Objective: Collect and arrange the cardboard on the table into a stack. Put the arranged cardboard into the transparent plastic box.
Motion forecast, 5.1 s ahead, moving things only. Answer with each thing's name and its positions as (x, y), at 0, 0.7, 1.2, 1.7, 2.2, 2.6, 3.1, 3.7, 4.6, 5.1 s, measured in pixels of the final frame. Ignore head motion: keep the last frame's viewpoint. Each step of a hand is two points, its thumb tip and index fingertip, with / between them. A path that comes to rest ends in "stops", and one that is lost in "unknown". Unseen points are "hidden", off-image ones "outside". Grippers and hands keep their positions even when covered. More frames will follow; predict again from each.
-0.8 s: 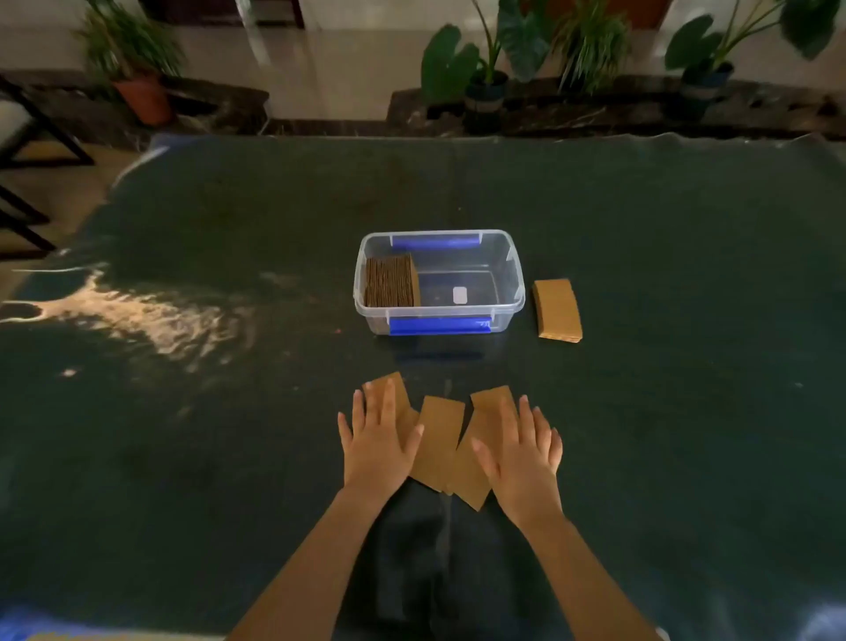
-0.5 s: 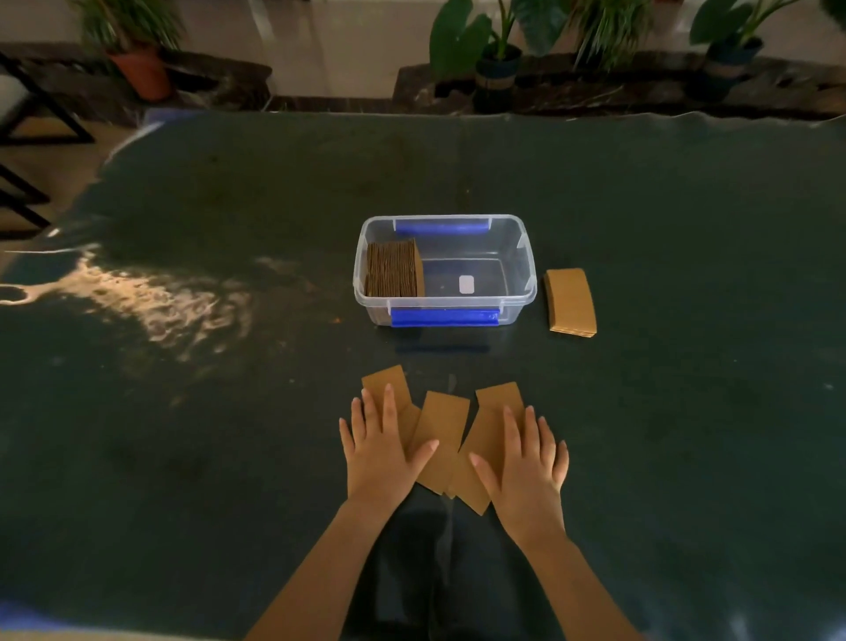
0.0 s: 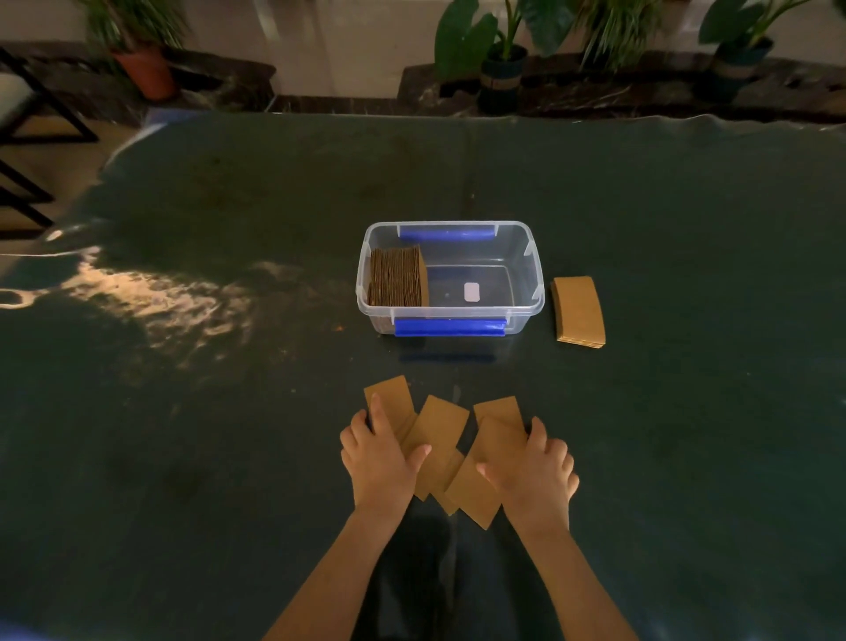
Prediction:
loose brown cardboard pieces: (447, 449) (457, 433) (470, 406) (611, 298) (587, 298) (592, 302) (611, 315) (584, 363) (515, 390) (520, 391)
small neat cardboard stack: (578, 312) (578, 312) (578, 312) (578, 312) hidden hidden hidden (583, 364) (514, 390) (520, 391)
left hand: (428, 441)/(370, 394) (411, 419)/(393, 402) (443, 389)/(448, 373) (601, 320)/(596, 310) (594, 316)/(555, 308) (593, 317)/(551, 302) (604, 336)/(551, 315) (553, 379)/(531, 331) (497, 427)/(474, 377) (490, 405)/(469, 359)
right hand: (480, 461)/(540, 419) (501, 418)/(512, 425) (473, 394)/(493, 379) (613, 292)/(621, 293) (577, 293)/(605, 269) (580, 291)/(562, 266) (612, 304)/(605, 282) (590, 377)/(600, 339) (541, 407)/(547, 353) (552, 406)/(545, 369)

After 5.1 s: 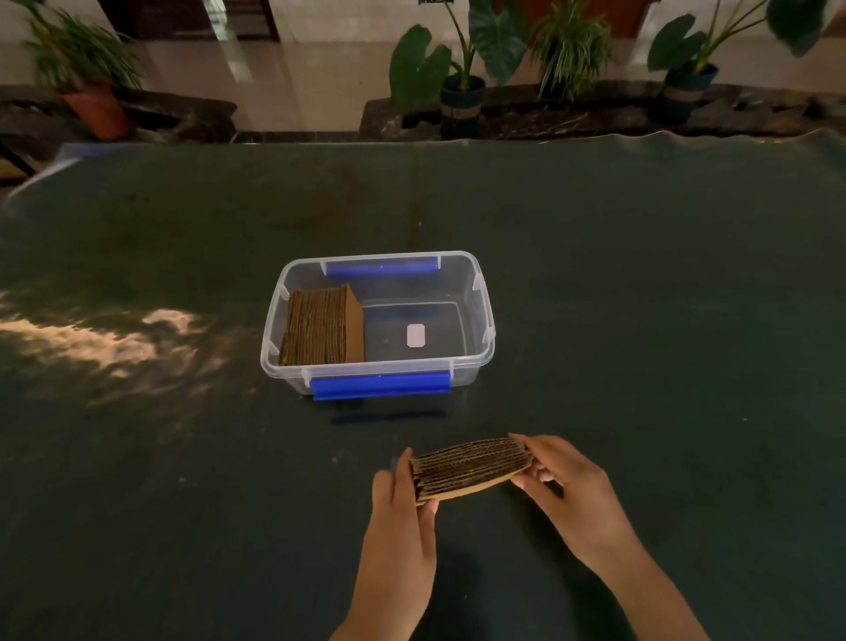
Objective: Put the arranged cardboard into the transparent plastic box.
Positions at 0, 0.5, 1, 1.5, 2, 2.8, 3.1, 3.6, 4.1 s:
loose brown cardboard pieces: (471, 469) (469, 464) (471, 465) (438, 277) (425, 291) (454, 322) (461, 328) (465, 345) (469, 344)
small neat cardboard stack: (471, 469) (470, 464) (472, 466) (435, 267) (422, 284) (453, 316) (459, 322) (463, 340) (468, 338)
left hand: (434, 489)/(406, 429) (434, 485)/(410, 428) (433, 513)/(419, 464) (415, 330)/(394, 275) (423, 320)/(400, 269) (484, 349)/(442, 315) (491, 336)/(467, 321) (468, 351)/(452, 338) (484, 355)/(461, 342)
right hand: (514, 484)/(502, 435) (513, 479)/(505, 428) (511, 483)/(509, 433) (493, 278)/(472, 253) (446, 270)/(438, 281) (434, 283)/(445, 286) (443, 285)/(446, 288) (442, 291)/(443, 289) (445, 290)/(453, 300)

